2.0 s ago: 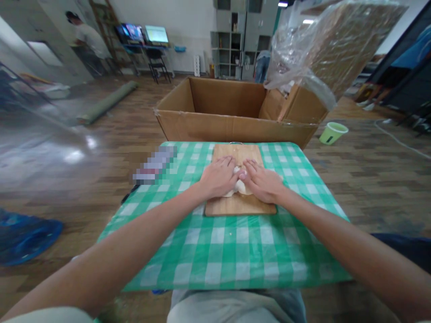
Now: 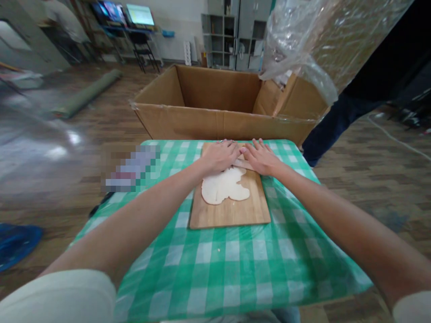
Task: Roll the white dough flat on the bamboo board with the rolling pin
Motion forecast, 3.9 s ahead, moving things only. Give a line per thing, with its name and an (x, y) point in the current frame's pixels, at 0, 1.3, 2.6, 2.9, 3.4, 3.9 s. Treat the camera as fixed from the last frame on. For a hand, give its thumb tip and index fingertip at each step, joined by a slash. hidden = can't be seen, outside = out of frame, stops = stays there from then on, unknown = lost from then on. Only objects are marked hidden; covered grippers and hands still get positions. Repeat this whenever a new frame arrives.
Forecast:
pale wooden rolling pin: (242, 163) (253, 145) (242, 153) (251, 152) (231, 168) (223, 183)
left hand: (237, 156)/(240, 151) (226, 193)/(214, 178) (195, 176)/(192, 176) (204, 185)/(195, 194) (188, 169)/(191, 169) (216, 188)/(211, 166)
right hand: (242, 155)/(242, 148) (257, 159)/(262, 163) (250, 167)/(254, 170) (255, 164)/(259, 168) (244, 175)/(250, 177) (235, 179)/(240, 172)

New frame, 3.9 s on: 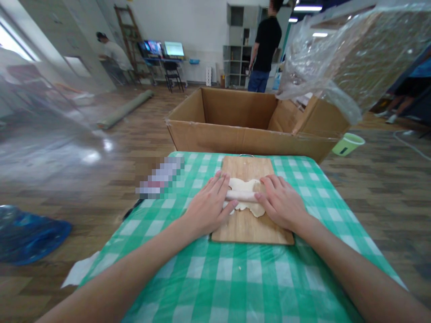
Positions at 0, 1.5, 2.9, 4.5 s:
pale wooden rolling pin: (243, 196) (246, 188) (243, 179) (243, 175)
left hand: (237, 201)/(233, 179) (240, 185)/(234, 169) (237, 164)/(238, 160) (236, 161)/(235, 153)
right hand: (256, 193)/(260, 187) (253, 183)/(255, 171) (247, 167)/(249, 160) unknown

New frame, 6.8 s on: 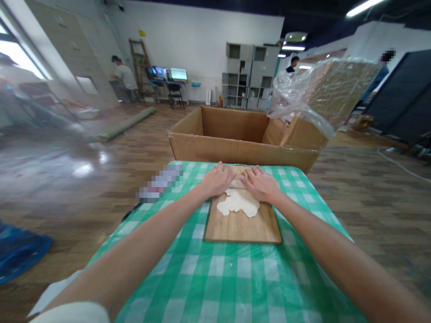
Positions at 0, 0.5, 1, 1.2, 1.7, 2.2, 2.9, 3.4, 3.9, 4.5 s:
pale wooden rolling pin: (238, 184) (242, 204) (239, 189) (239, 188) (240, 192) (245, 182) (250, 174) (249, 175) (250, 175) (242, 184)
left hand: (232, 178)/(233, 175) (232, 215)/(231, 197) (220, 178)/(223, 173) (224, 184)/(227, 177) (227, 188)/(231, 185) (229, 195)/(222, 171) (231, 199)/(225, 179) (234, 204)/(237, 187) (237, 209)/(241, 198) (221, 184)/(225, 176)
right hand: (241, 178)/(246, 172) (245, 228)/(245, 200) (247, 191)/(247, 185) (249, 193)/(246, 182) (246, 202)/(245, 181) (255, 190)/(256, 185) (258, 186)/(261, 185) (258, 186)/(260, 184) (258, 186)/(260, 184) (253, 194)/(254, 189)

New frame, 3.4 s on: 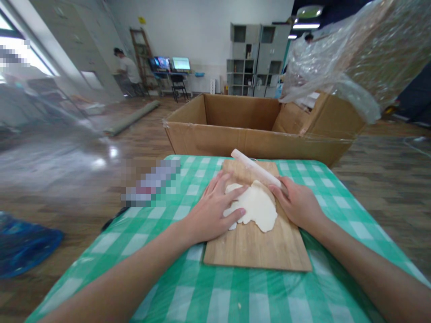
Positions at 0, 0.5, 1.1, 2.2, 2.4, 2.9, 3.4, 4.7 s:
pale wooden rolling pin: (261, 171) (261, 172) (252, 184) (247, 189) (247, 185) (248, 183) (250, 203) (247, 183)
left hand: (242, 210)/(245, 188) (246, 218)/(252, 203) (225, 185)/(230, 175) (230, 173)/(231, 175) (231, 170)/(232, 171) (236, 176)/(235, 177) (246, 215)/(238, 189) (244, 172)/(244, 170)
right hand: (273, 186)/(274, 183) (272, 186)/(274, 183) (267, 197)/(267, 190) (257, 178)/(256, 176) (256, 173)/(256, 171) (254, 175)/(253, 174) (256, 215)/(263, 190) (250, 173)/(256, 168)

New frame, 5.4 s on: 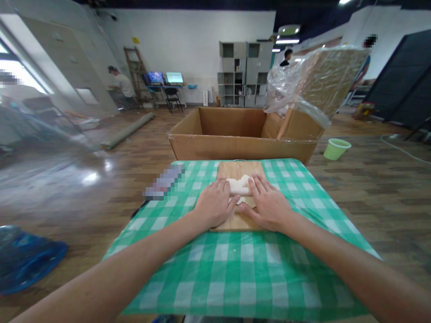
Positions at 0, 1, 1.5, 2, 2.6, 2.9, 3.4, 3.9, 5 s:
white dough: (240, 188) (238, 196) (238, 196) (238, 193) (239, 191) (244, 166) (247, 194) (248, 203) (242, 202)
pale wooden rolling pin: (240, 190) (239, 175) (241, 176) (247, 159) (261, 151) (273, 146) (277, 160) (281, 184) (272, 178)
left hand: (238, 196)/(230, 185) (234, 169)/(235, 164) (219, 158)/(221, 152) (236, 180)/(235, 177) (238, 189)/(235, 183) (236, 174)/(242, 170) (244, 188)/(246, 181) (246, 196)/(232, 197) (237, 171)/(240, 177)
right hand: (240, 206)/(248, 180) (237, 167)/(242, 161) (237, 182)/(239, 173) (249, 172)/(253, 173) (260, 163)/(262, 168) (273, 159)/(278, 162) (279, 170)/(282, 171) (276, 186)/(284, 187) (244, 172)/(243, 186)

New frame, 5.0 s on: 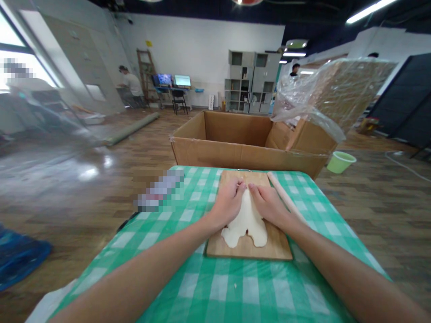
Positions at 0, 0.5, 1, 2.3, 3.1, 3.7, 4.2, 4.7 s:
white dough: (246, 219) (245, 223) (243, 224) (251, 202) (250, 212) (251, 211) (256, 211) (259, 218)
left hand: (244, 184)/(245, 190) (244, 178)/(235, 198) (245, 178)/(237, 200) (252, 189)/(251, 193) (253, 189)/(251, 200) (251, 190)/(251, 199) (255, 197)/(248, 207) (253, 199)/(250, 205)
right hand: (250, 185)/(249, 200) (250, 183)/(259, 203) (246, 189)/(252, 206) (251, 184)/(249, 188) (249, 188)/(252, 198) (250, 189)/(248, 189) (250, 191)/(253, 194) (250, 203)/(258, 203)

